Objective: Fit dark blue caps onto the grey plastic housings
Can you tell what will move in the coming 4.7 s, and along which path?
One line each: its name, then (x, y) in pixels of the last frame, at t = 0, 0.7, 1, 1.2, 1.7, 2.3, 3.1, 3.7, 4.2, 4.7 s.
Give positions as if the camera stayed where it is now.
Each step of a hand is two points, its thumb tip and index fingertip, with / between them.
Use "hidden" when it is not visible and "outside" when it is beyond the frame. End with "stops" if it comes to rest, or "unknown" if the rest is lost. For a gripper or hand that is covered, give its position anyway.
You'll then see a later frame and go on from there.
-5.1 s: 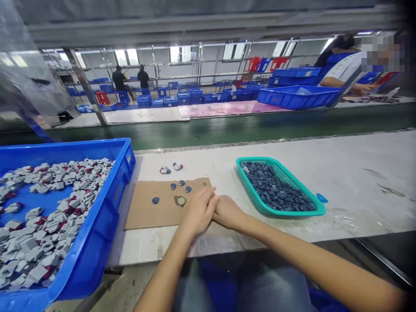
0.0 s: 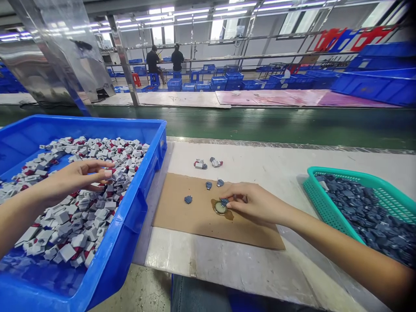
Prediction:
grey plastic housing: (107, 173) (108, 173) (97, 158) (30, 167) (197, 209) (204, 219) (213, 224) (208, 225) (235, 230) (265, 254)
dark blue cap: (224, 202) (224, 201) (221, 206) (226, 197) (232, 206) (227, 209) (227, 215) (221, 220) (245, 218) (257, 240)
left hand: (116, 170)/(115, 166) (114, 172)/(113, 168) (98, 157)/(95, 151) (45, 173)/(27, 143) (200, 213)/(194, 200) (215, 220)/(203, 210) (225, 227)/(213, 216) (222, 227)/(212, 216) (247, 228)/(235, 224) (255, 245)/(248, 226)
right hand: (227, 202)/(220, 200) (226, 203)/(220, 200) (225, 206)/(217, 206) (227, 198)/(220, 198) (233, 207)/(227, 209) (229, 214)/(222, 206) (229, 219)/(219, 219) (231, 210)/(218, 204) (242, 230)/(223, 228) (254, 246)/(265, 264)

